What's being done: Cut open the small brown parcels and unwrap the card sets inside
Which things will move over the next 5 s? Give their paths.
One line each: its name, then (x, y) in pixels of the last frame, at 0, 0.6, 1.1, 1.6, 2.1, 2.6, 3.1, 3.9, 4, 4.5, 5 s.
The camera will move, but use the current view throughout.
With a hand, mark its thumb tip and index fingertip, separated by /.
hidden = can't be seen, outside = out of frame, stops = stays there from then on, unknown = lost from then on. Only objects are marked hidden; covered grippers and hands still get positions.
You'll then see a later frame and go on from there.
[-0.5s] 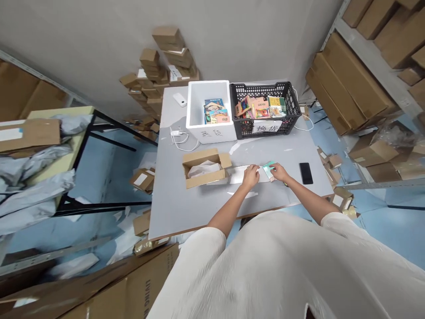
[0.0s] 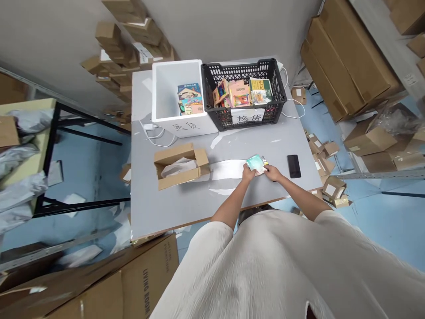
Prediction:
teal and white card set: (256, 165) (258, 166) (253, 171) (252, 172) (257, 171) (248, 172) (248, 172) (246, 172) (245, 173) (245, 173) (249, 166)
left hand: (257, 170)/(248, 163) (256, 168)/(252, 166) (245, 180)/(250, 173) (249, 182)/(249, 174) (255, 181)/(255, 174) (245, 177)/(242, 172) (250, 182)/(245, 174) (242, 179)/(240, 174) (242, 181)/(240, 176) (245, 181)/(240, 178) (248, 172)/(245, 170)
right hand: (265, 171)/(261, 169) (264, 171)/(264, 166) (259, 174)/(260, 172) (258, 177)/(257, 174) (258, 174)/(261, 173) (254, 177)/(252, 176) (253, 177)/(255, 174) (253, 178)/(252, 174) (252, 179)/(252, 174) (251, 181)/(248, 176) (254, 172)/(254, 169)

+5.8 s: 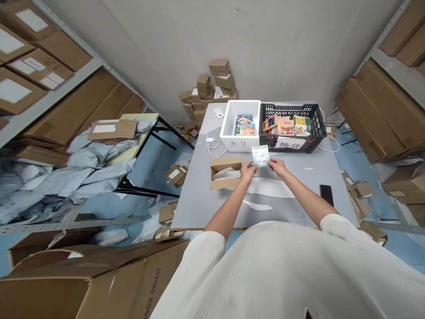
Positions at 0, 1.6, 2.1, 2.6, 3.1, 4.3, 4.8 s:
open brown cardboard box with paper: (226, 173) (260, 171) (315, 176) (357, 190) (356, 196) hidden hidden
right hand: (265, 161)/(266, 161) (274, 172)/(273, 170) (338, 182)/(335, 176) (382, 204)/(382, 199) (380, 209)/(378, 206) (357, 201)/(349, 200) (314, 196)/(310, 195)

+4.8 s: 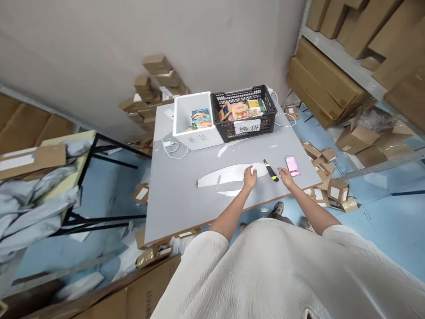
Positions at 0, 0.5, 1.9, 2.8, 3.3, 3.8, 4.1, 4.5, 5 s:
left hand: (254, 169)/(253, 166) (217, 190)/(216, 185) outside outside unknown
right hand: (278, 168)/(276, 170) (238, 182)/(238, 182) outside/(90, 317) outside outside outside outside outside outside

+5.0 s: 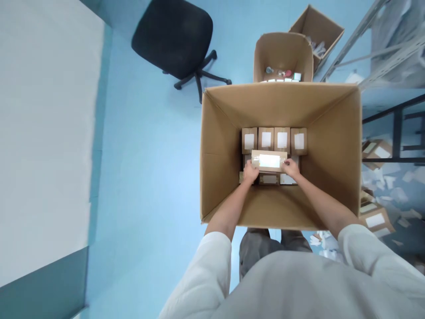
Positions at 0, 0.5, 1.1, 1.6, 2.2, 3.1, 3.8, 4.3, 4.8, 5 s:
long brown parcel with white label: (269, 162) (311, 152) outside outside outside outside stops
left hand: (256, 168)/(253, 162) (280, 148)/(280, 138) outside outside outside (266, 170)/(269, 163) (248, 164)/(245, 159) (248, 157)/(245, 151) (247, 158)/(240, 155) (246, 161)/(241, 157)
right hand: (283, 164)/(283, 164) (337, 173)/(338, 169) outside outside outside (313, 187)/(307, 180) (266, 163)/(263, 161) (255, 154)/(253, 150) unknown

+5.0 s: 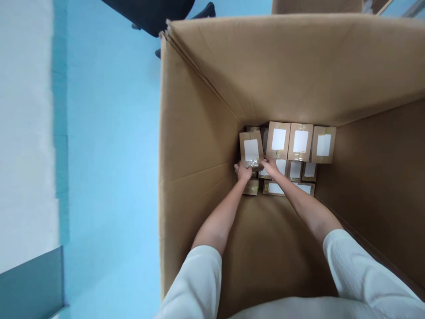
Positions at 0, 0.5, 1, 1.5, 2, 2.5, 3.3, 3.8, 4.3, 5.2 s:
squarish brown parcel with white label: (251, 149) (267, 153) (388, 199) outside outside outside outside stops
left hand: (250, 167)/(244, 161) (261, 179)/(254, 168) (334, 235)/(324, 211) outside outside outside unknown
right hand: (260, 161)/(259, 156) (284, 170)/(279, 163) (420, 278)/(403, 227) unknown

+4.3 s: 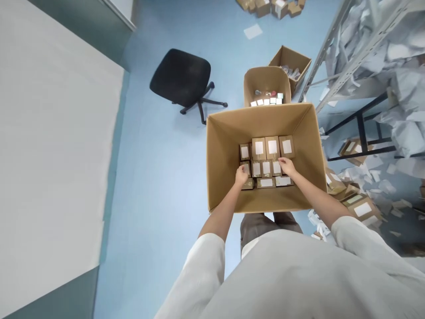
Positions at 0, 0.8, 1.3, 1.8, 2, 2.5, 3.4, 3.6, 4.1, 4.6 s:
squarish brown parcel with white label: (258, 148) (258, 148) (256, 148) (255, 153) (254, 151) (263, 158) (405, 233) outside outside outside
left hand: (248, 170)/(246, 165) (257, 168)/(257, 160) (255, 163)/(251, 156) (251, 164)/(249, 156) (249, 164)/(248, 155) (259, 172)/(257, 161) (353, 221)/(374, 217) (389, 260)/(413, 261) (408, 275)/outside (423, 291)/outside
right hand: (279, 162)/(277, 160) (264, 162)/(262, 158) (261, 162)/(261, 158) (260, 162)/(261, 159) (261, 161)/(263, 158) (274, 169)/(275, 164) (378, 248)/(394, 239) (415, 296)/outside outside outside

